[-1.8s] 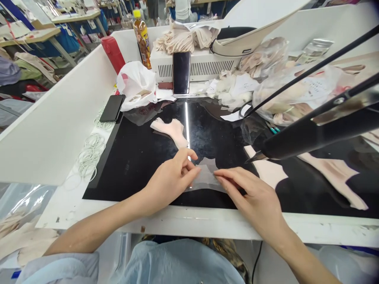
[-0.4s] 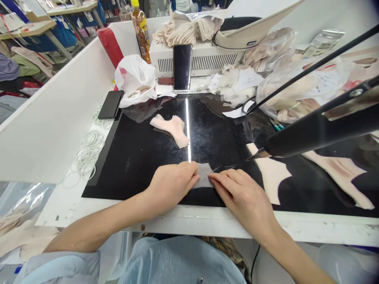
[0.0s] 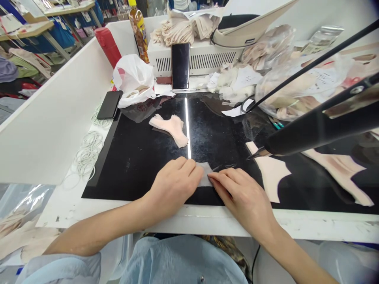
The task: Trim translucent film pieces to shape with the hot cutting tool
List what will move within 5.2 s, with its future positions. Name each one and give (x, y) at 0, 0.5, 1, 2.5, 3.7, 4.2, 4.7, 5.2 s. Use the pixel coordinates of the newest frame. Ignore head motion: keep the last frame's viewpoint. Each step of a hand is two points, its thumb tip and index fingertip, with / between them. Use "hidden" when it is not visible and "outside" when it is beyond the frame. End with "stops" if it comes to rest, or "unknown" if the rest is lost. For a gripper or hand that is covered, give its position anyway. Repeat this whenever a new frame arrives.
translucent film piece: (205, 174) (206, 168) (206, 167) (214, 181) (214, 182) stops
black hot cutting tool: (329, 123) (329, 123) (329, 123) (346, 99) (327, 95) (305, 99) (294, 98) outside
left hand: (197, 177)/(192, 181) (215, 191)/(210, 177) (217, 194)/(210, 177) (219, 202)/(208, 185) (217, 199)/(208, 185) (217, 199)/(209, 184) (217, 200)/(208, 185) (215, 198)/(212, 182)
right hand: (213, 180)/(210, 176) (215, 180)/(210, 175) (215, 179)/(209, 173) (291, 129)/outside (245, 132)/(270, 109) (233, 130)/(260, 107) (226, 130)/(252, 110) (300, 178)/(326, 135)

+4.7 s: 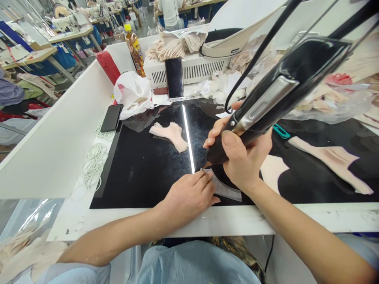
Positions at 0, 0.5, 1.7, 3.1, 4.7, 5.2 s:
translucent film piece: (216, 184) (218, 185) (209, 181) stops
black hot cutting tool: (269, 103) (353, 141) outside outside hidden hidden
left hand: (221, 201)/(211, 186) (218, 199)/(214, 184) (231, 193)/(226, 198) (234, 197)/(233, 196) (235, 219)/(231, 203) unknown
right hand: (218, 134)/(239, 114) (284, 170)/(301, 131) (327, 197)/(352, 148) (345, 185)/(359, 145) unknown

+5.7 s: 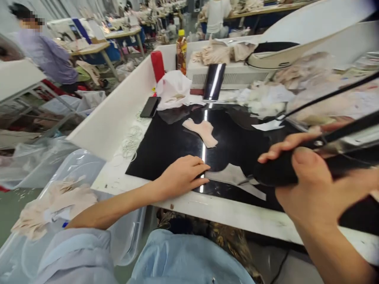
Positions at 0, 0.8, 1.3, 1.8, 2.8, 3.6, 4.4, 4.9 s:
translucent film piece: (232, 175) (236, 181) (230, 182) (230, 183) (228, 183) (224, 184) (233, 178) (236, 180)
black hot cutting tool: hidden (339, 123) (312, 128) (309, 134) (310, 134) (311, 139) (336, 124) (340, 118)
left hand: (210, 181)/(212, 169) (211, 180)/(210, 175) (212, 182)/(210, 180) (208, 184)/(210, 181) (203, 192)/(211, 186) (201, 191)/(207, 185) (208, 179)/(214, 174) (218, 189)/(235, 170)

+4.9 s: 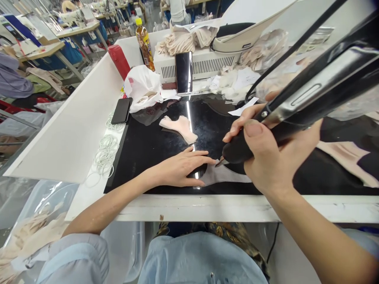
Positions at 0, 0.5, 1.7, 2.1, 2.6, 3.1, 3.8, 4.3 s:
translucent film piece: (220, 174) (220, 174) (211, 179) (207, 184) (212, 170) (210, 169) (205, 165) (204, 168)
black hot cutting tool: (299, 101) (283, 110) (283, 136) (280, 140) (317, 117) (322, 114) (302, 107) (287, 103)
left hand: (205, 186)/(218, 164) (209, 197)/(217, 163) (208, 202)/(218, 162) (207, 198)/(218, 162) (196, 173)/(192, 173) (215, 179)/(216, 164) (209, 187)/(215, 162) (208, 189)/(216, 163)
right hand: (240, 123)/(275, 99) (230, 132)/(255, 107) (229, 158)/(244, 134) (223, 165)/(238, 139) (266, 125)/(296, 103) (259, 132)/(285, 107) (247, 125)/(270, 106) (238, 126)/(259, 106)

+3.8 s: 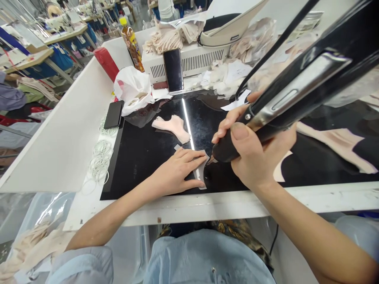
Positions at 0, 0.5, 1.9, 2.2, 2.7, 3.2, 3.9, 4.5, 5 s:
translucent film piece: (200, 164) (199, 167) (198, 169) (199, 169) (201, 156) (201, 158) (199, 163) stops
black hot cutting tool: (281, 101) (268, 97) (278, 139) (271, 149) (281, 125) (288, 107) (258, 93) (270, 110) (272, 112)
left hand: (205, 186)/(210, 160) (204, 188)/(211, 161) (203, 190)/(210, 164) (204, 192)/(211, 163) (201, 172)/(204, 163) (196, 166)/(203, 164) (197, 174)/(204, 158) (199, 179)/(206, 160) (199, 178)/(207, 160)
right hand: (229, 124)/(252, 102) (222, 124)/(242, 102) (227, 164)/(240, 131) (223, 161)/(241, 130) unknown

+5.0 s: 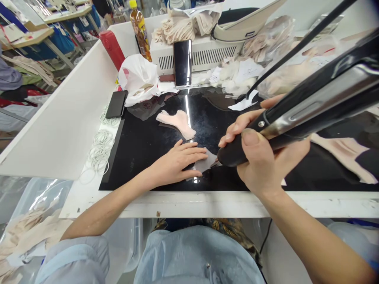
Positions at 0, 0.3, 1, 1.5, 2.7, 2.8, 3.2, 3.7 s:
translucent film piece: (205, 161) (208, 159) (207, 158) (206, 159) (212, 162) stops
black hot cutting tool: (301, 109) (309, 99) (299, 109) (293, 122) (336, 105) (332, 107) (331, 103) (363, 106)
left hand: (201, 175)/(210, 158) (199, 177)/(213, 168) (199, 181)/(213, 169) (200, 181)/(214, 168) (210, 182)/(218, 168) stops
right hand: (237, 132)/(265, 105) (245, 126)/(277, 107) (234, 135)/(264, 110) (232, 149)/(258, 117) (269, 122)/(301, 99) (268, 125)/(300, 102) (263, 126)/(300, 102) (281, 125)/(320, 100)

